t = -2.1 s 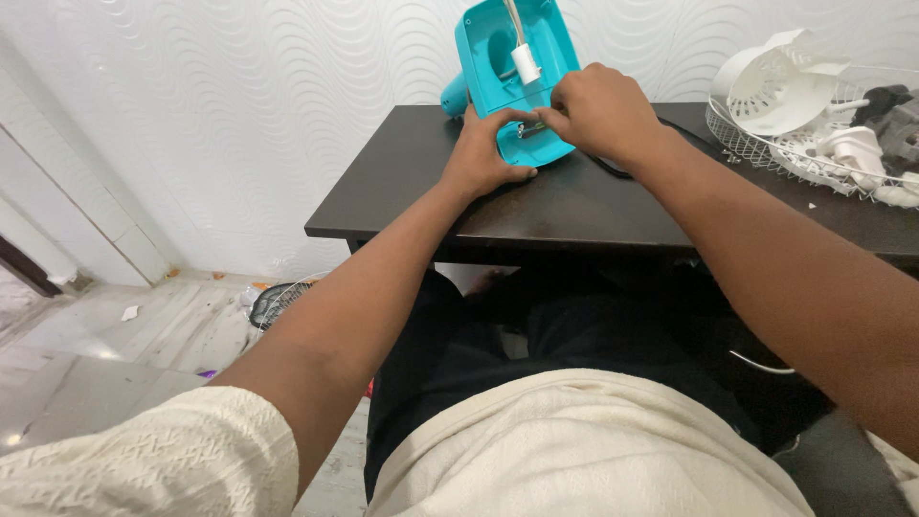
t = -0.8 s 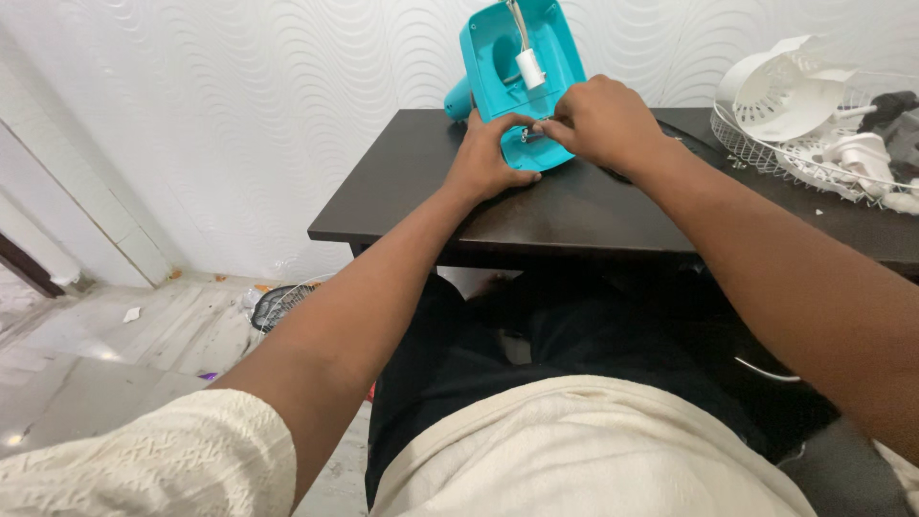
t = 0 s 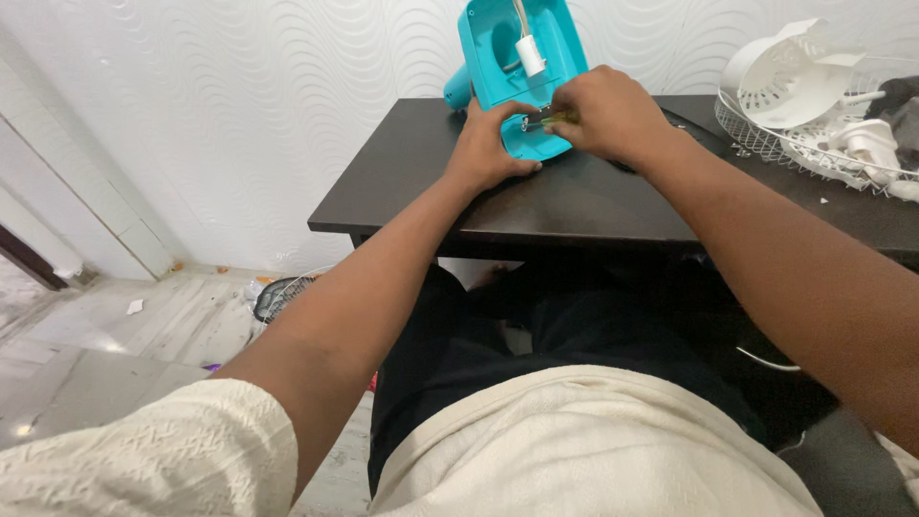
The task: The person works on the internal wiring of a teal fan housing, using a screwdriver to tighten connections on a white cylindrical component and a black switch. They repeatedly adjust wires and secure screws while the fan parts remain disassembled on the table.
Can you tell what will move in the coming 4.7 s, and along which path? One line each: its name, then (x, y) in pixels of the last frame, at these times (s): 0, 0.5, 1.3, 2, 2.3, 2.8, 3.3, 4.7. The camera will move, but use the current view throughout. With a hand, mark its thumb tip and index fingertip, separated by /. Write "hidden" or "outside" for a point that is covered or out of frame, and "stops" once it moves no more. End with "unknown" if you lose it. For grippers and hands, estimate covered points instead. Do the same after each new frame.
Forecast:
teal fan housing: (521, 70) (519, 71) (521, 72) (523, 70) (526, 72) (500, 74) (493, 67) (506, 77)
yellow-handled screwdriver: (553, 118) (550, 118) (547, 121) (550, 111) (621, 111) (680, 131) (671, 134) (570, 108)
left hand: (534, 171)/(532, 111) (535, 173)/(534, 112) (535, 174)/(532, 115) (536, 175)/(534, 114) (508, 175)/(517, 115) (497, 106)/(493, 77) (519, 144)/(531, 105) (529, 132)/(537, 119)
right hand: (548, 131)/(557, 113) (546, 131)/(550, 115) (547, 136)/(552, 123) (546, 125)/(557, 121) (622, 117)/(630, 116) (652, 159)/(667, 146) (653, 165)/(656, 154) (549, 126)/(554, 118)

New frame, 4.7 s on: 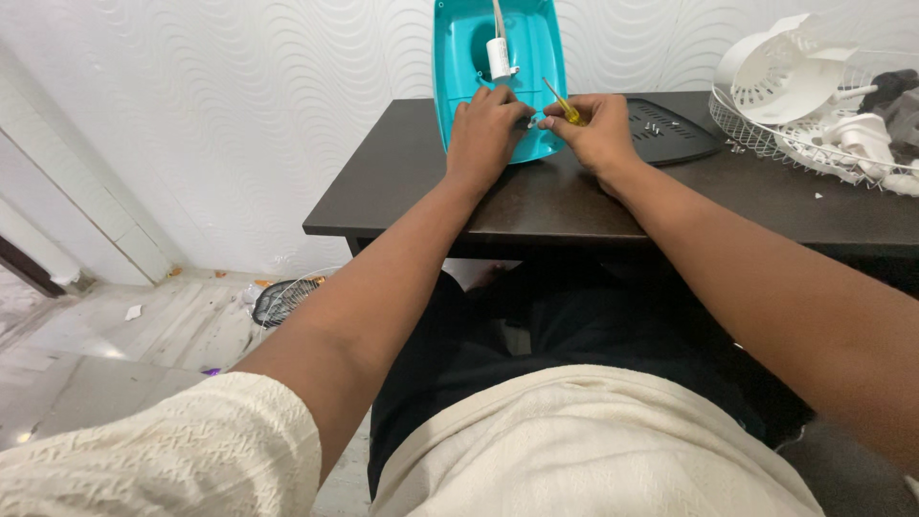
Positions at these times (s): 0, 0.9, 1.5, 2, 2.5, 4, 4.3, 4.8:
right hand: (544, 122)/(548, 114) (544, 125)/(547, 119) (538, 124)/(544, 119) (540, 124)/(547, 115) (540, 121)/(548, 114) (541, 119)/(547, 109) (541, 117)/(549, 108) (586, 119)/(588, 109)

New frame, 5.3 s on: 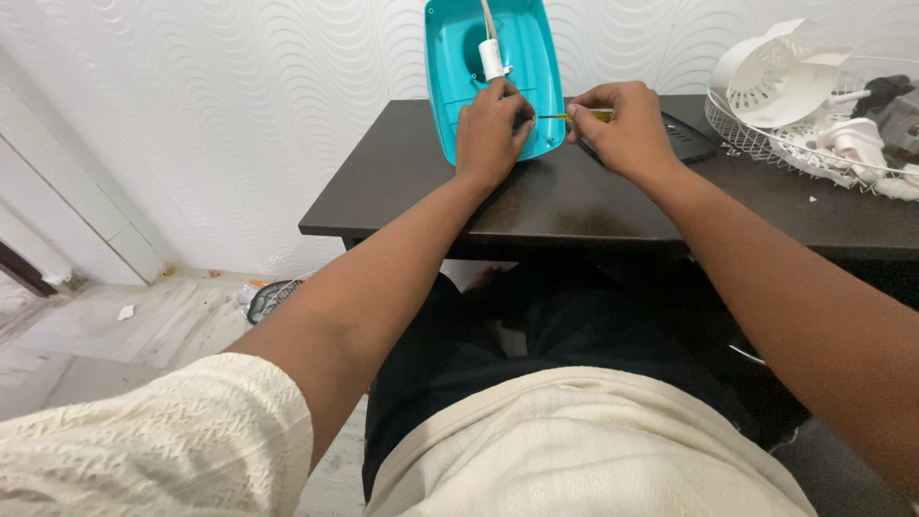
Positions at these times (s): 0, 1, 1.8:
yellow-handled screwdriver: (577, 116) (564, 111) (559, 111)
left hand: (531, 127)/(529, 122) (520, 129)/(522, 104) (523, 131)/(522, 113)
right hand: (574, 108)/(570, 108) (552, 116)/(572, 108) (553, 119)/(570, 104)

